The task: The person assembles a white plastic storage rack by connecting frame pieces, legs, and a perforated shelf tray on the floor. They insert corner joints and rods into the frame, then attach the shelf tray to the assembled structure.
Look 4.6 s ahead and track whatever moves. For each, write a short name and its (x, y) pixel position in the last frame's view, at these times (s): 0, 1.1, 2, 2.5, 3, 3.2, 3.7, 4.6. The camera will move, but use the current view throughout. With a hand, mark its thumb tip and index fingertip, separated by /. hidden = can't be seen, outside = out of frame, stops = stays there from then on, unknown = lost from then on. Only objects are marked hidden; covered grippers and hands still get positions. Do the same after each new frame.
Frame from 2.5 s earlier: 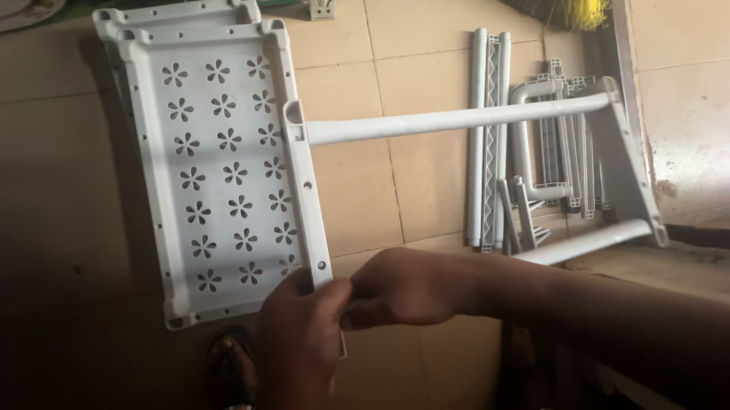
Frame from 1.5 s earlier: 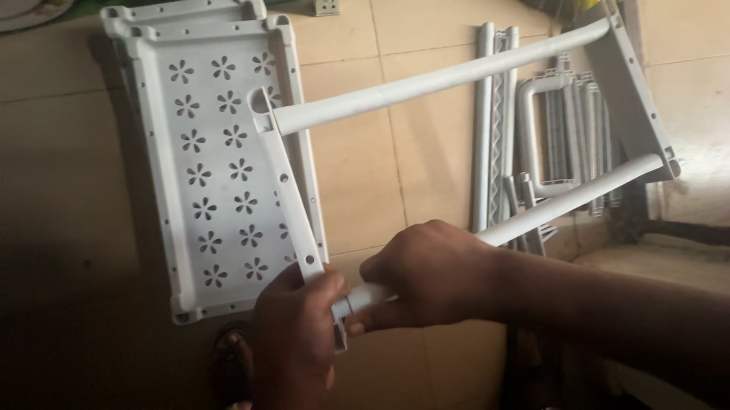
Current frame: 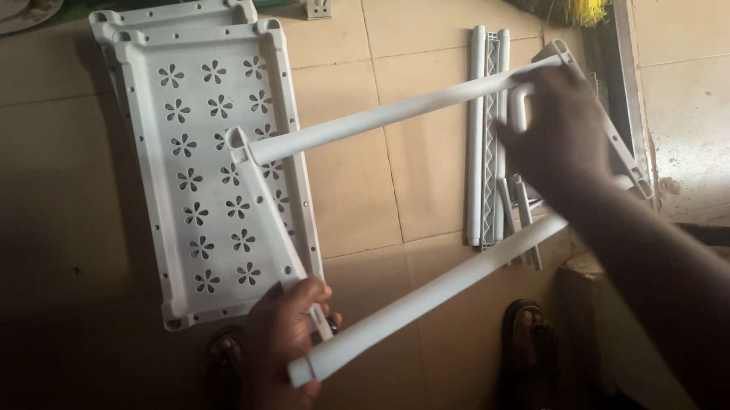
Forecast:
white rack base frame (two end bars joined by a rod): (399, 110) (382, 99) (348, 134) (323, 143) (349, 142) (338, 127) (350, 138) (370, 130)
white lattice-backed pole: (468, 276) (332, 230) (271, 247) (249, 253) (279, 265) (264, 257) (239, 236) (246, 227)
left hand: (314, 284)/(324, 297) (282, 296)/(285, 294) (423, 304)/(430, 316) (428, 296)/(427, 314) (402, 307)/(414, 321) (387, 300)/(393, 330) (372, 304)/(375, 337) (339, 300)/(354, 311)
right hand: (495, 125)/(517, 86) (555, 207)/(543, 221) (448, 285)/(425, 314) (447, 284)/(436, 315) (435, 320)/(429, 337) (413, 324)/(417, 337) (400, 334)/(404, 342) (420, 320)/(412, 345)

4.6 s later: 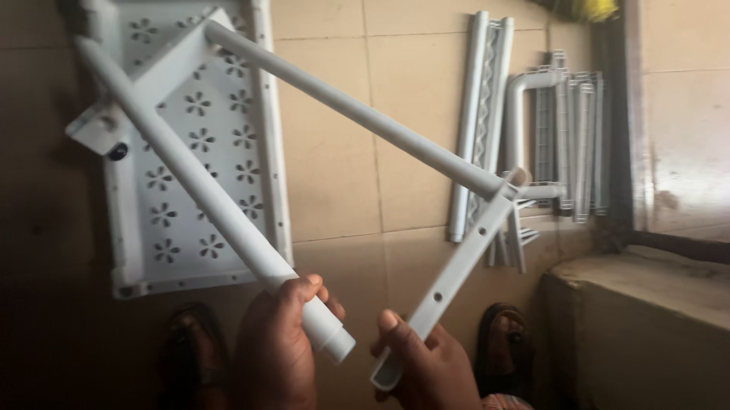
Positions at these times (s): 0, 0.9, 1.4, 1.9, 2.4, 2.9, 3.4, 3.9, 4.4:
white rack base frame (two end bars joined by a rod): (356, 110) (337, 86) (345, 83) (343, 79) (334, 42) (313, 24) (324, 30) stops
white lattice-backed pole: (211, 199) (264, 201) (258, 160) (325, 165) (279, 156) (265, 159) (266, 158) (275, 188) (255, 203)
black caster wheel: hidden (393, 279) (402, 259) (400, 262) (476, 224) (409, 270) (420, 274) (424, 273) hidden
left hand: (305, 283)/(321, 297) (340, 255)/(386, 260) (356, 283)/(360, 272) (395, 309)/(406, 297) (383, 273)/(392, 256) (366, 265)/(383, 243) (378, 273)/(401, 257) (383, 282)/(405, 254) (374, 277)/(393, 255)
right hand: (390, 311)/(382, 337) (381, 295)/(398, 254) (393, 268)/(405, 253) (396, 276)/(405, 248) (478, 248)/(479, 218) (410, 278)/(395, 259) (414, 283)/(392, 263) (424, 280)/(399, 258) (431, 257)/(397, 261)

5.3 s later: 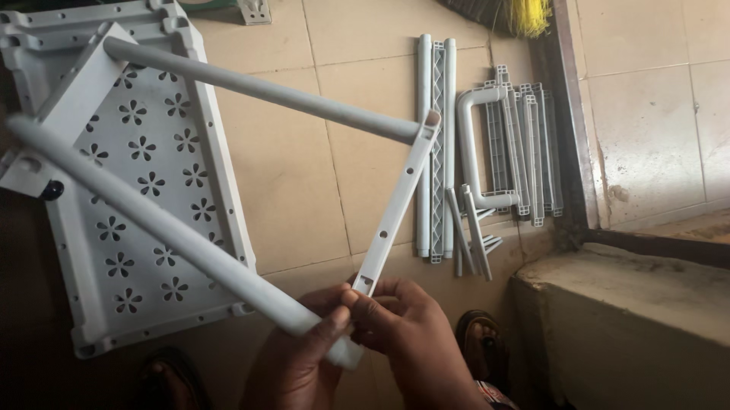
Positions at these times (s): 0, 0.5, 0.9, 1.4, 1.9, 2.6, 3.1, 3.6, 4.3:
white rack base frame (two end bars joined by a rod): (265, 91) (268, 97) (289, 93) (344, 127) (416, 144) (440, 159) (402, 156) (399, 168) (399, 168)
white lattice-backed pole: (182, 239) (168, 195) (132, 238) (77, 324) (91, 335) (105, 340) (109, 344) (158, 221) (351, 214)
black caster wheel: hidden hidden hidden (332, 356) (339, 365) (330, 288) (303, 273) hidden hidden
left hand: (334, 314)/(346, 294) (338, 337)/(339, 314) (305, 310)/(307, 291) (197, 273)/(232, 238) (217, 278)/(241, 247) (228, 294)/(252, 264) (233, 296)/(259, 276) (304, 299)/(315, 293) (288, 297)/(319, 313)
right hand: (355, 287)/(361, 296) (352, 290)/(349, 311) (362, 283)/(347, 309) (362, 337)/(350, 345) (374, 363)/(360, 350) (356, 288)/(348, 286) (318, 276)/(307, 281) (329, 256)/(307, 275) (336, 219)/(343, 209)

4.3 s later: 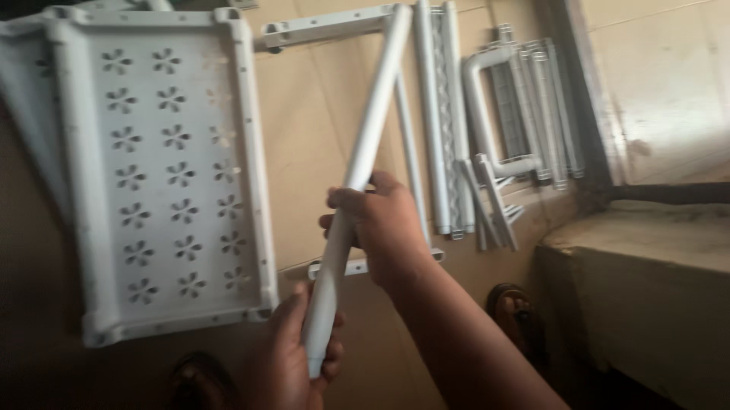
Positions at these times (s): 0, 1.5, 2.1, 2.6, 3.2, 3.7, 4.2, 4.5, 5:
white lattice-backed pole: (355, 191) (42, 279) (297, 216) (339, 228) (399, 348) (389, 373) (380, 368) (386, 362) (368, 369)
white shelf tray with flower perforations: (169, 173) (176, 159) (158, 188) stops
left hand: (296, 282)/(331, 299) (210, 321)/(217, 299) (246, 303)/(274, 304) (141, 269)/(165, 256) (334, 258)/(321, 250) (311, 240)/(305, 239) (308, 245)/(308, 239) (303, 246)/(308, 239) (311, 246)/(307, 242)
right hand: (338, 194)/(346, 187) (262, 246)/(282, 253) (286, 203)/(231, 174) (300, 253)/(285, 237) (361, 264)/(364, 238) (346, 286)/(339, 272) (342, 296)/(334, 298) (339, 285)/(331, 294) (331, 284)/(327, 297)

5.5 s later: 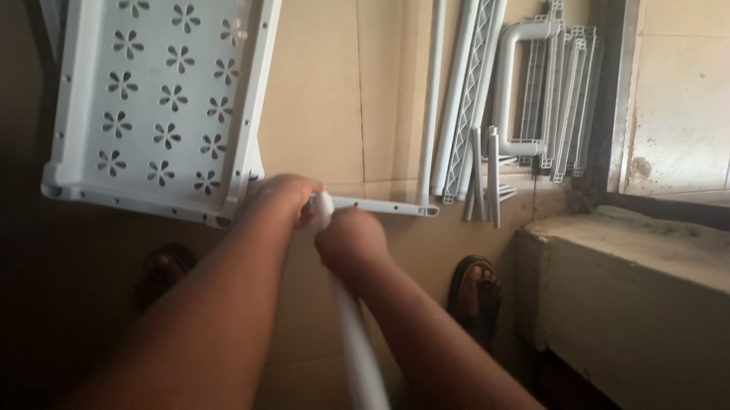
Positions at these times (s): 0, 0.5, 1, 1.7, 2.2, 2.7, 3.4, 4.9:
white lattice-backed pole: (349, 319) (372, 302) (365, 305) (361, 299) (357, 310) (354, 297) (321, 301) (275, 247)
left hand: (322, 191)/(318, 196) (317, 187)/(314, 192) (320, 195)/(316, 199) (318, 196)/(315, 197) (317, 201)/(313, 210) (319, 201)/(317, 206) (299, 196)/(305, 201) (367, 163)/(363, 165)
right hand: (328, 246)/(334, 249) (323, 257)/(320, 229) (321, 246)/(319, 241) (325, 241)/(325, 242) (318, 223)/(312, 222) (320, 227)/(318, 231) (322, 210)/(315, 210) (413, 176)/(418, 171)

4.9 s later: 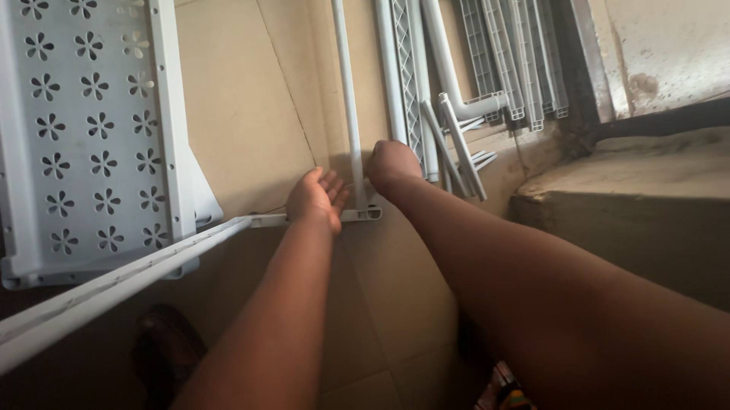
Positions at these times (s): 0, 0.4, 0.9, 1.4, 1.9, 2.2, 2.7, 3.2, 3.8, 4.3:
white lattice-backed pole: (390, 68) (390, 68) (388, 69) (390, 82) (423, 194) (436, 293) (354, 289) (357, 305) (369, 314) (379, 311)
left hand: (317, 169)/(319, 172) (316, 171)/(319, 172) (312, 163)/(316, 166) (327, 181)/(338, 185) (315, 188)/(323, 194) (315, 191)/(326, 195) (325, 187)/(344, 194) (346, 212)/(357, 224) (360, 229)/(363, 236) (371, 223)/(371, 231)
right hand: (369, 168)/(375, 162) (371, 155)/(384, 145) (388, 148)/(394, 124) (372, 163)/(388, 155) (342, 206)/(350, 194) (367, 227)/(355, 207) (358, 362)/(341, 300) (330, 335)/(337, 280) (359, 322)/(352, 304) (368, 315)/(368, 294)

